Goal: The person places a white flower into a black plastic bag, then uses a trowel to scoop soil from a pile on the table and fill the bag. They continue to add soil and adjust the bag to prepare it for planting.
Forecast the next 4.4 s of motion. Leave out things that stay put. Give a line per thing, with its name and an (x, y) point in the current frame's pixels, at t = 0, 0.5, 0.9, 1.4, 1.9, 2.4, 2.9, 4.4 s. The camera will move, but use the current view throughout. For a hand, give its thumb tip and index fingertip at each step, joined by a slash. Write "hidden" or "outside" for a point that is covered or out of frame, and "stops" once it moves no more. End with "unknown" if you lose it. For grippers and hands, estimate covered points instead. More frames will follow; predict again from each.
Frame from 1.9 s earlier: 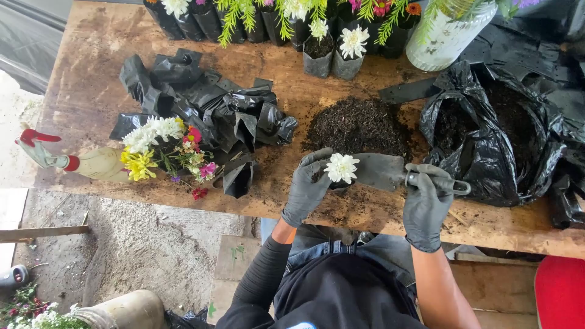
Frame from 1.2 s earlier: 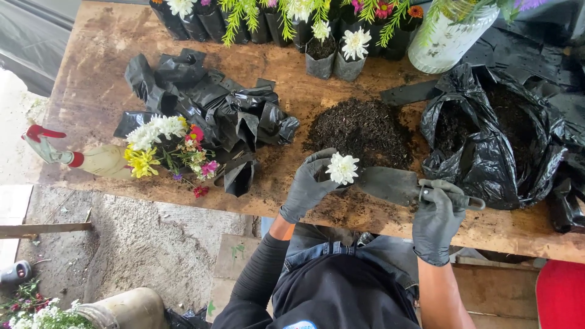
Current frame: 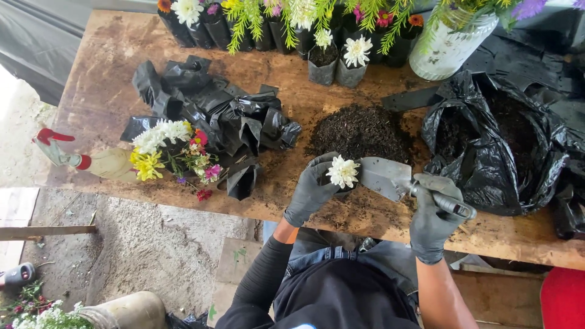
metal garden trowel: (407, 184) (423, 182) (404, 184) (396, 189) stops
left hand: (344, 181)/(340, 167) (341, 178)/(343, 168) (348, 177)/(347, 162) (350, 179)/(350, 172) (348, 179)/(351, 168) (347, 179)/(348, 169) (344, 179)/(344, 167) (356, 184)/(332, 159)
right hand: (419, 180)/(431, 182) (436, 182)/(446, 185) (419, 186)/(426, 195) (437, 214)/(442, 209) (363, 210)/(372, 186) (341, 197)/(355, 169) (341, 196)/(358, 171) (340, 193)/(354, 167)

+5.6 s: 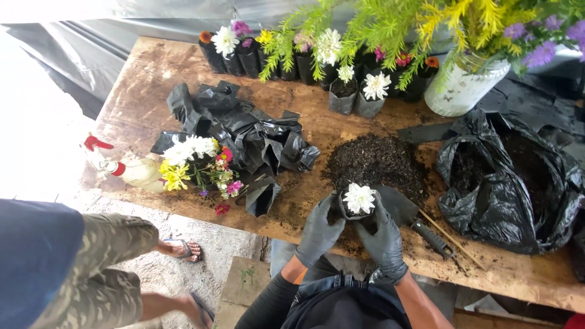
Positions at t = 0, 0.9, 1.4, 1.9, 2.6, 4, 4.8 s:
white flower in a small black planting bag: (358, 203) (347, 176) (305, 96) (309, 95) (312, 90) (317, 90) (318, 87)
left hand: (344, 219)/(341, 192) (337, 192)/(334, 168) (302, 112)/(298, 91) (305, 109)/(304, 92) (310, 109)/(303, 91) (313, 104)/(310, 98) (322, 145)/(325, 123)
right hand: (354, 223)/(378, 189) (349, 191)/(363, 169) (307, 109)/(319, 84) (311, 109)/(314, 92) (304, 106)/(318, 100) (320, 120)/(328, 107) (385, 206)/(384, 188)

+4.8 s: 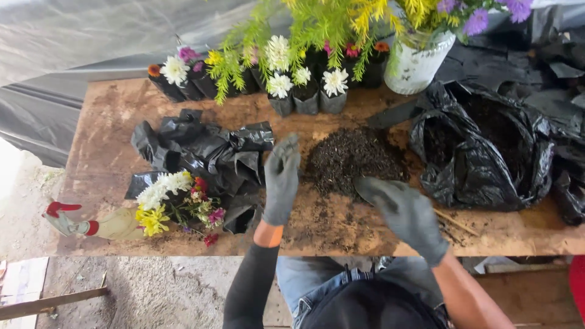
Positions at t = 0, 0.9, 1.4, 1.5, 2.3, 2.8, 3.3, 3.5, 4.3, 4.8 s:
metal garden trowel: (367, 190) (403, 203) (420, 195) (423, 194) (477, 180) (458, 175) (439, 154) (417, 152) (426, 140) (435, 146)
left hand: (296, 154)/(293, 132) (330, 168)/(332, 167) (336, 149)/(338, 144) (333, 146)/(335, 143) (334, 184)/(318, 166) (334, 188)/(317, 168) stops
right hand: (372, 199)/(367, 182) (396, 224)/(402, 212) (405, 221)/(407, 222) (409, 222)/(410, 227) (435, 213)/(429, 230) (427, 200)/(419, 206) (411, 173)/(410, 173) (399, 172)/(398, 177) (409, 160)/(412, 163) (414, 164)/(420, 168)

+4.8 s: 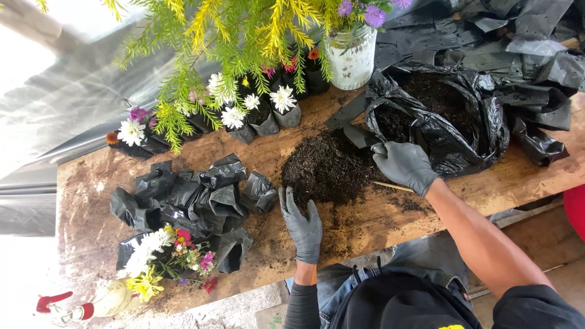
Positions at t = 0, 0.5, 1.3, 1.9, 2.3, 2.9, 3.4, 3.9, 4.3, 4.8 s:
metal garden trowel: (368, 141) (365, 134) (344, 147) (338, 124) (350, 121) (380, 178) (385, 184) (384, 183) (384, 179) (348, 117)
flat folded black plastic bag: (347, 111) (347, 111) (347, 111) (347, 111) (328, 121) (332, 119) (336, 116) (328, 114) (321, 97) (264, 177)
left hand: (308, 201)/(287, 187) (309, 202)/(286, 186) (308, 201)/(285, 186) (308, 200)/(286, 186) (307, 201)/(286, 186) (310, 134)/(308, 122) (316, 131)/(312, 123) (304, 117)/(309, 112) (316, 112)/(320, 113) (278, 197)/(274, 183)
right hand: (376, 155)/(384, 155) (371, 142)/(382, 149) (356, 151)/(370, 162) (344, 130)/(360, 146) (358, 127)/(369, 136) (395, 197)/(396, 210) (400, 209)/(398, 201) (400, 208)/(396, 202) (397, 204)/(395, 205) (357, 132)/(362, 116)

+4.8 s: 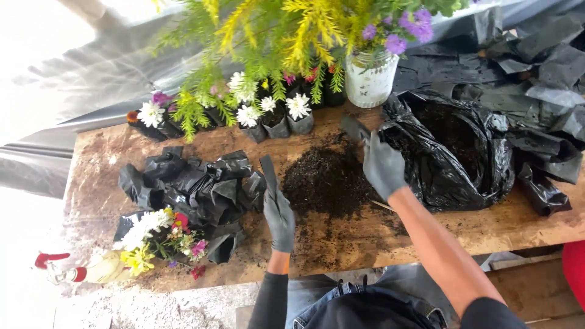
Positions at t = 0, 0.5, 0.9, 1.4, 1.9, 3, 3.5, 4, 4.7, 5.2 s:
metal garden trowel: (360, 133) (341, 160) (334, 148) (369, 127) (352, 170) (350, 145) (339, 158) (308, 160) (379, 149) (355, 164)
flat folded black plastic bag: (269, 175) (275, 188) (275, 187) (276, 186) (278, 185) (277, 185) (272, 187) (260, 192) (266, 188) (268, 188)
left hand: (279, 197)/(277, 184) (275, 202)/(266, 191) (276, 200)/(267, 189) (277, 202)/(268, 187) (284, 203)/(276, 187) (279, 203)/(270, 188) (280, 204)/(272, 191) (266, 197)/(256, 188) (272, 202)/(256, 189) (275, 203)/(261, 190)
right hand: (366, 148)/(373, 133) (354, 167)/(352, 157) (345, 157)/(339, 146) (376, 138)/(381, 128) (369, 181)/(366, 169) (364, 152)/(362, 143) (347, 159)/(342, 147) (321, 158)/(318, 151) (392, 159)/(397, 148) (366, 171)/(369, 162)

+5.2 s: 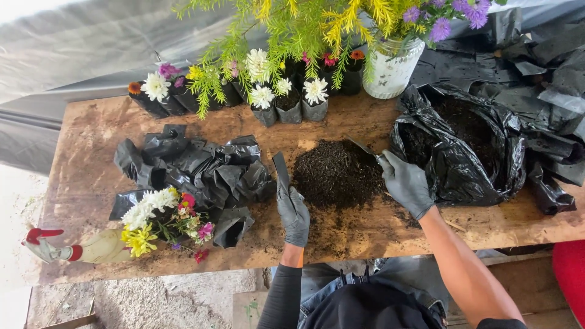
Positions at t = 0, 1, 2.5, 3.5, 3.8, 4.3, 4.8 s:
metal garden trowel: (371, 154) (343, 138) (337, 164) (420, 176) (417, 175) (414, 178) (411, 179)
left hand: (288, 188)/(274, 174) (288, 188)/(275, 176) (286, 187)/(271, 171) (292, 187)/(284, 173) stops
right hand: (383, 161)/(385, 152) (359, 138)/(362, 134) (356, 165)/(350, 153) (430, 184)/(434, 173) (432, 189)/(431, 174) (428, 191)/(426, 176) (424, 194)/(424, 179)

